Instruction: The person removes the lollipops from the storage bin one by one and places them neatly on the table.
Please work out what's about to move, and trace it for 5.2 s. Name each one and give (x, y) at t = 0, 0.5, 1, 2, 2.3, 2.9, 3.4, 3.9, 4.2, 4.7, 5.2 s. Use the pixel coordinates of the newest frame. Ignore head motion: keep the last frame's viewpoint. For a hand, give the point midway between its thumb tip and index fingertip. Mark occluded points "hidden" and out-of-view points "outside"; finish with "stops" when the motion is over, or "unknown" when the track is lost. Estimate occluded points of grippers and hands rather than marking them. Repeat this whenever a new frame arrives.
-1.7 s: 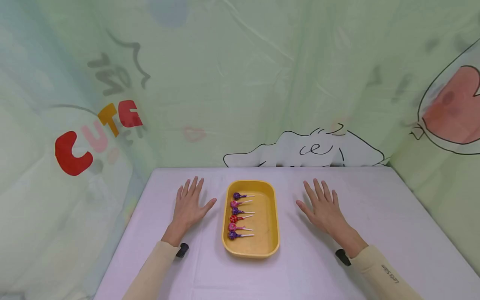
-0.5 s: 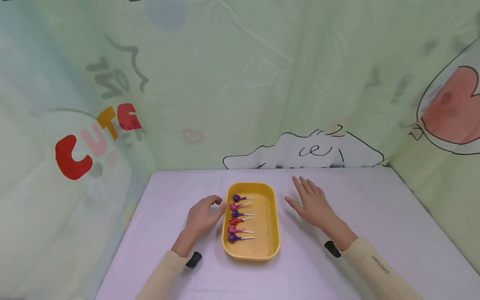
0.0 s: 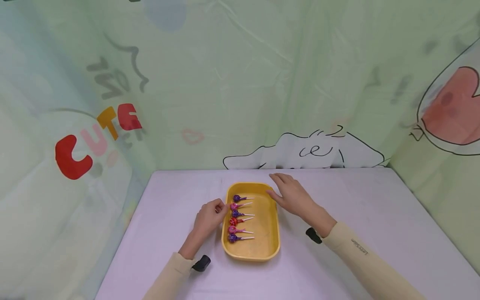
purple lollipop: (239, 198) (239, 198) (239, 198) (236, 198) (236, 198) (240, 196) (249, 194) (260, 191) (267, 191) (281, 191) (285, 203)
right hand: (280, 183) (263, 187) (253, 193) (248, 199) (249, 199) (251, 199) (259, 196) (270, 194) (277, 194) (290, 195) (294, 205)

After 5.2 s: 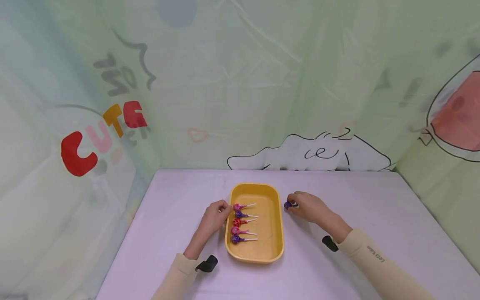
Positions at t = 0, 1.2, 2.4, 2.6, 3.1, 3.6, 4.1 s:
right hand: (298, 207) (300, 209) (287, 195) (280, 194) (261, 195) (252, 200) (248, 207)

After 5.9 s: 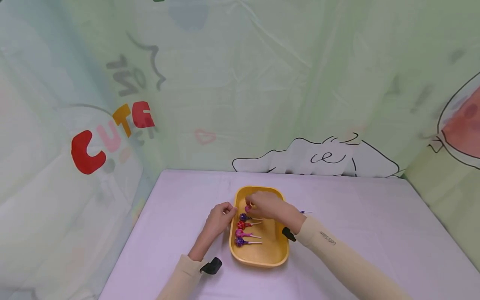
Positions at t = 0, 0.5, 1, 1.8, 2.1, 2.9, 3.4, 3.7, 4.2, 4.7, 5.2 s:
pink lollipop: (248, 208) (258, 206) (269, 203) (291, 206) (296, 213) (296, 222) stops
right hand: (259, 210) (268, 209) (279, 207) (300, 210) (306, 216) (305, 225) (305, 225) (305, 224) (304, 218) (301, 210) (284, 206)

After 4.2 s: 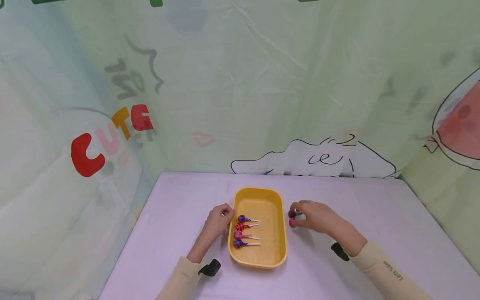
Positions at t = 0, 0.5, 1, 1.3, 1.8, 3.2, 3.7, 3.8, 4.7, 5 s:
purple lollipop: (244, 219) (244, 219) (244, 219) (244, 219) (244, 219) (241, 217) (241, 218) (242, 217) (254, 211) (264, 206)
right hand: (302, 219) (299, 211) (282, 207) (270, 206) (259, 210) (253, 219) (252, 219) (252, 219) (264, 214) (273, 210)

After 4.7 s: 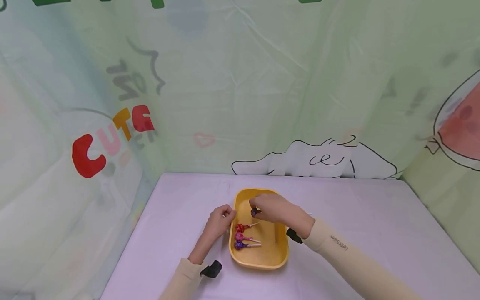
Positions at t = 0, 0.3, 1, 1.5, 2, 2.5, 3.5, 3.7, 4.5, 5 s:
purple lollipop: (255, 212) (265, 207) (287, 211) (295, 224) (297, 232) (296, 232) (296, 235) (296, 235) (296, 235) hidden
right hand: (265, 215) (274, 211) (295, 215) (305, 229) (305, 236) (305, 236) (304, 233) (304, 228) (289, 218) (271, 213)

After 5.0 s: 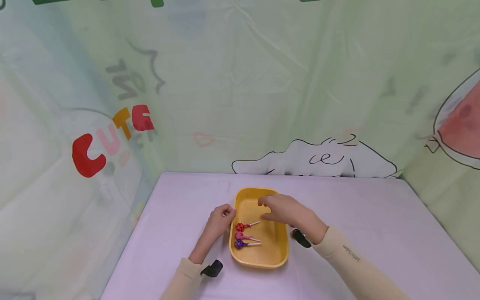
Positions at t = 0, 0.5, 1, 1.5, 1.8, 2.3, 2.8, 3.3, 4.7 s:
red lollipop: (242, 227) (242, 227) (242, 227) (240, 227) (240, 227) (243, 226) (246, 225) (252, 221) (292, 222)
right hand: (271, 212) (260, 215) (254, 221) (253, 226) (253, 227) (255, 228) (257, 228) (263, 223) (301, 229)

